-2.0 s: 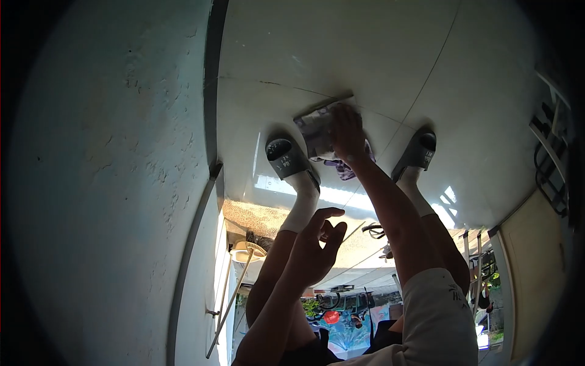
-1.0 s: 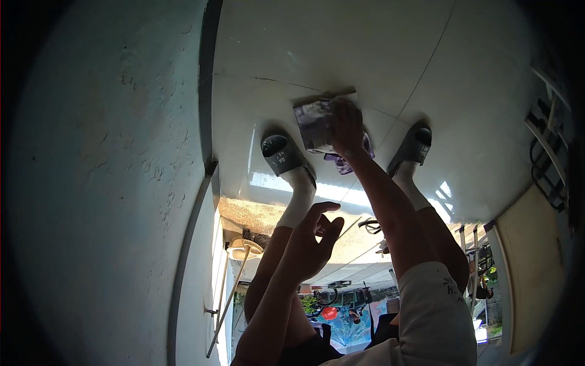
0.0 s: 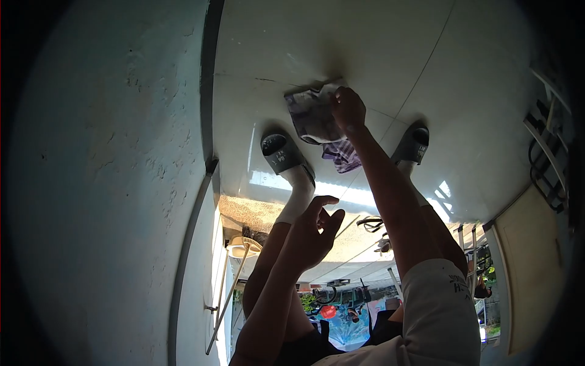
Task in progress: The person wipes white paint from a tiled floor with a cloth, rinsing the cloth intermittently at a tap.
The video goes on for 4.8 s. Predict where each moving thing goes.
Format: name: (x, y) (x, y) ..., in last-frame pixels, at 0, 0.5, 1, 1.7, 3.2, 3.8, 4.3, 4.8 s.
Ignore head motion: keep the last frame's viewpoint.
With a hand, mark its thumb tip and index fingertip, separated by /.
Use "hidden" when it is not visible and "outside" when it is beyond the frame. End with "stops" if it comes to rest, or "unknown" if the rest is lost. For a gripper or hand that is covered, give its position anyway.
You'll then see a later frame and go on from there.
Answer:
purple and grey patterned cloth: (322, 123) (314, 98) (316, 118) (307, 108) (304, 108) (310, 113) (290, 93) (283, 95)
left hand: (342, 215)/(336, 202) (342, 223)/(336, 207) (338, 219)/(331, 203) (336, 227)/(327, 210) (341, 236)/(328, 210) (342, 234)/(327, 209) (339, 241)/(323, 213) (336, 244)/(324, 212)
right hand: (327, 99)/(334, 91) (319, 57)/(319, 65) (326, 86)/(330, 88) (311, 74)/(315, 76) (312, 74)/(316, 77) (318, 87)/(325, 89) (287, 51)/(293, 57) (279, 56)/(286, 58)

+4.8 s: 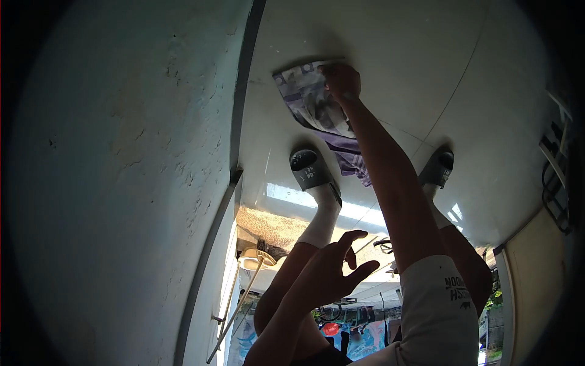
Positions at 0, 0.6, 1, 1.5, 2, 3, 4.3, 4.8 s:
purple and grey patterned cloth: (318, 110) (335, 127) (312, 95) (311, 109) (323, 127) (309, 118) (299, 96) (296, 85)
right hand: (317, 70)/(324, 72) (344, 103)/(348, 105) (307, 52)/(314, 57) (308, 66)/(312, 64) (329, 110)/(335, 111) (318, 93)/(323, 94) (301, 61)/(309, 64) (274, 30)/(283, 38)

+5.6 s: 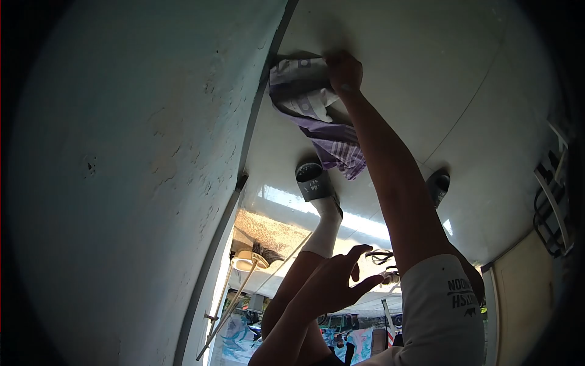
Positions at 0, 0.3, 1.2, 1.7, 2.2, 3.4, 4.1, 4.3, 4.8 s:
purple and grey patterned cloth: (313, 110) (312, 105) (313, 108) (340, 134) (421, 188) outside (377, 360) (388, 346) (361, 345)
left hand: (378, 281)/(367, 250) (379, 280)/(366, 247) (386, 283)/(372, 251) (386, 291)/(371, 262) (379, 279)/(376, 272) outside outside/(373, 365) (363, 362)/(367, 349) (349, 358)/(350, 352)
right hand: (327, 58)/(332, 58) (328, 60)/(335, 61) (324, 63)/(332, 64) (360, 124)/(374, 119) (433, 211)/(435, 209) outside (384, 362)/(393, 353) (397, 355)/(396, 351) (375, 349)/(370, 349)

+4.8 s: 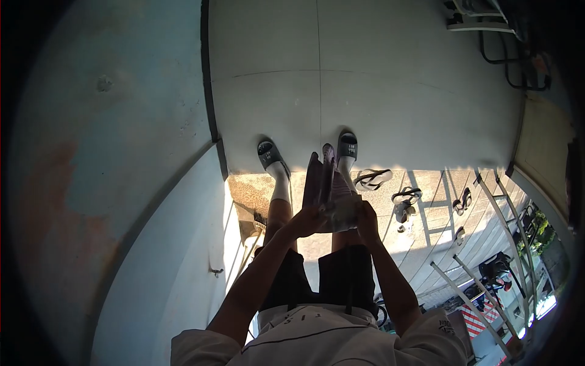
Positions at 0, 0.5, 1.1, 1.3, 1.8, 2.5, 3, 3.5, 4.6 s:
purple and grey patterned cloth: (329, 194) (306, 161) (305, 128) (300, 133) (304, 122) (295, 136) (296, 138) (296, 136) (307, 140)
left hand: (326, 217)/(327, 213) (300, 186)/(295, 179) (300, 169)/(296, 164) (301, 171)/(297, 166) (300, 168)/(296, 164) stops
right hand: (358, 203)/(354, 208) (320, 140)/(322, 138) (300, 89)/(310, 89) (295, 100)/(304, 102) (301, 84)/(311, 86) (292, 106)/(299, 107) (291, 111)/(299, 113) (292, 109)/(301, 111) (306, 116)/(315, 115)

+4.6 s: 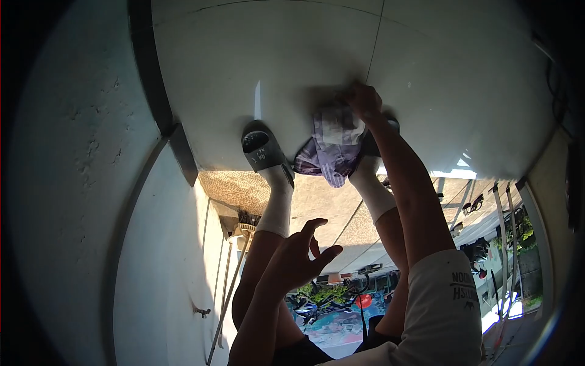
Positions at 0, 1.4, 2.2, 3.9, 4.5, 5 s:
purple and grey patterned cloth: (333, 137) (326, 156) (333, 135) (279, 362) (268, 333) (246, 308)
left hand: (337, 254)/(322, 224) (344, 251)/(329, 223) (342, 253)/(325, 223) (296, 359)/(297, 349) (275, 339)/(279, 331) (244, 315)/(242, 308)
right hand: (338, 94)/(352, 93) (342, 115)/(352, 116) (334, 82)/(347, 77) outside/(247, 363) (239, 328)/(235, 319) (223, 308)/(221, 301)

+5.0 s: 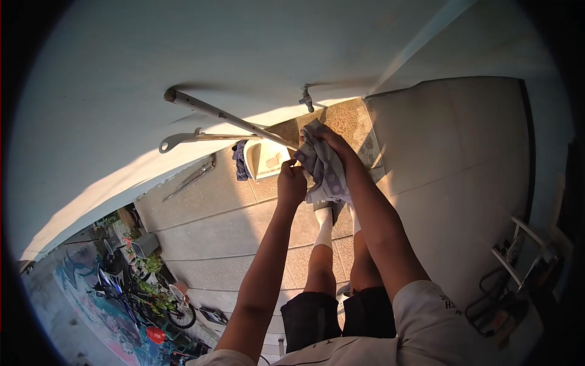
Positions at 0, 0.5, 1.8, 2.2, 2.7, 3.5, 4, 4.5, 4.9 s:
purple and grey patterned cloth: (322, 165) (319, 146) (317, 148) (317, 146) (319, 172) (364, 247) (408, 286) (419, 288) (419, 258)
left hand: (300, 166)/(298, 162) (309, 101)/(298, 104) (304, 106)/(303, 103) (300, 106)/(300, 100) (299, 101)/(300, 95) (334, 250)/(340, 241) (407, 275)/(390, 287) (429, 296)/(424, 287) (431, 256)/(424, 251)
right hand: (314, 132)/(308, 128) (311, 122)/(305, 120) (311, 117)/(306, 117) (312, 115)/(306, 116) (318, 142)/(311, 140) (412, 220)/(406, 211) (440, 270)/(440, 265) (441, 276)/(440, 274) (437, 246)/(437, 245)

